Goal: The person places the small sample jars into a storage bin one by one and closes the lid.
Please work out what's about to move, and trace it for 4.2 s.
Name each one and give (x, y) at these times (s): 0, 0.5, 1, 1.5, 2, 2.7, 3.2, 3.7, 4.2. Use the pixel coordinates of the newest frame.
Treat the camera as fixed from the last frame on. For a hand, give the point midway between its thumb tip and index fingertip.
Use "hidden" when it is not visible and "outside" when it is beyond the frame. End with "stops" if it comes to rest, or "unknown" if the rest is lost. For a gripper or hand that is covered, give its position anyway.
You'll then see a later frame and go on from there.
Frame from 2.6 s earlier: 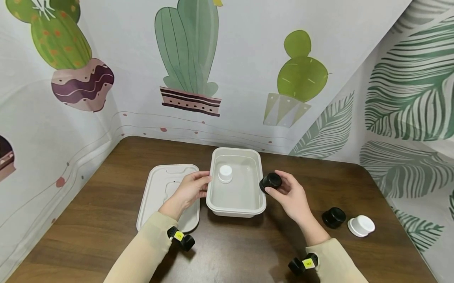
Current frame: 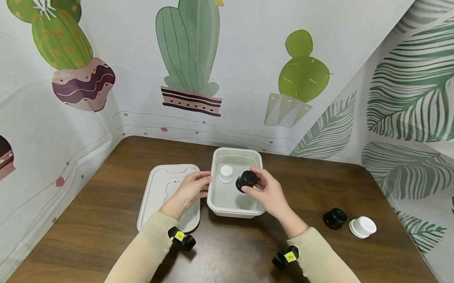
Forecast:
small black jar: (246, 181) (242, 180) (238, 179) (233, 178) (232, 178) (231, 183) (229, 184) (228, 186) (228, 188)
right hand: (247, 179) (243, 178) (238, 176) (234, 175) (231, 176) (230, 181) (227, 184) (227, 184) (227, 188)

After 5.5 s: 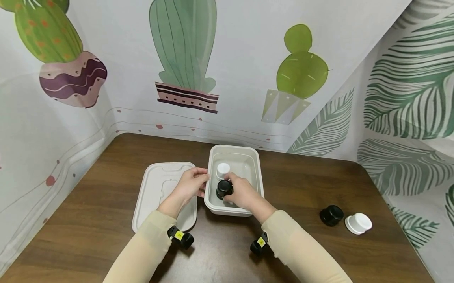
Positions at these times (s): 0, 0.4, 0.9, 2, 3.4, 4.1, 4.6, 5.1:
right hand: (224, 189) (226, 189) (226, 188) (231, 179) (235, 175) (244, 177) (252, 179) (261, 181)

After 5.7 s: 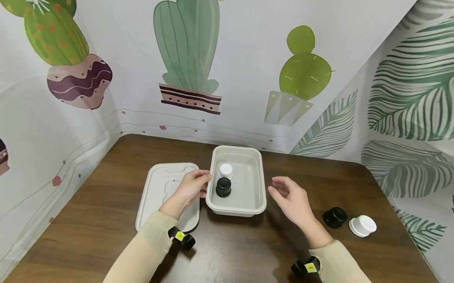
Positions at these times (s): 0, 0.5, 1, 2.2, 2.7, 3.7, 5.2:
right hand: (272, 185) (279, 187) (287, 190) (315, 193) (326, 194) (349, 197) (372, 207)

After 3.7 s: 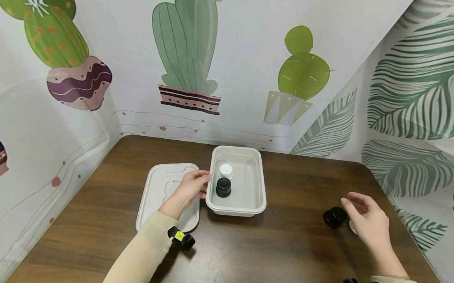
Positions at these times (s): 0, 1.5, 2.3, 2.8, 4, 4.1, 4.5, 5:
small white jar: (354, 227) (354, 227) (363, 224) (363, 224) (369, 213) (368, 212) (362, 208) (353, 206)
right hand: (349, 197) (372, 206) (364, 213) (362, 215) (367, 202) (366, 201) (359, 198) (349, 195)

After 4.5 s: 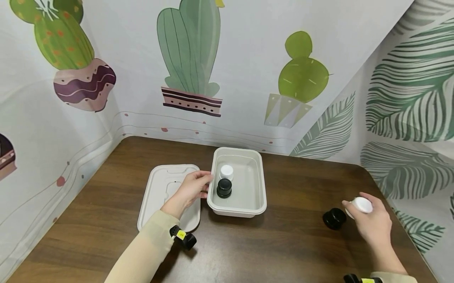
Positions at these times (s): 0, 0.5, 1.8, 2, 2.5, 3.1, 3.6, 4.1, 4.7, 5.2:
small white jar: (360, 207) (351, 204) (319, 191) (314, 189) (305, 187) (296, 183) (287, 181) (278, 177) (268, 173) (261, 171)
right hand: (358, 199) (348, 196) (314, 185) (310, 183) (301, 181) (291, 179) (283, 176) (277, 175) (267, 171) (260, 169)

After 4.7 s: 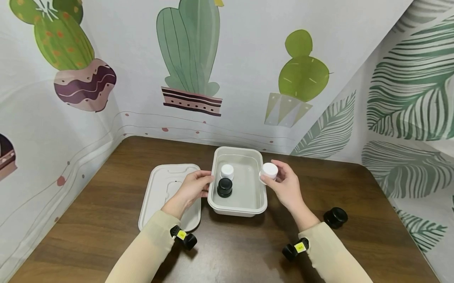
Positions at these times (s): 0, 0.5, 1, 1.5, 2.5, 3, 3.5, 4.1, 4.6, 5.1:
small white jar: (268, 173) (261, 170) (256, 167) (250, 164) (242, 169) (241, 172) (240, 173) stops
right hand: (267, 170) (261, 168) (255, 165) (249, 163) (240, 169) (241, 171) (241, 172) stops

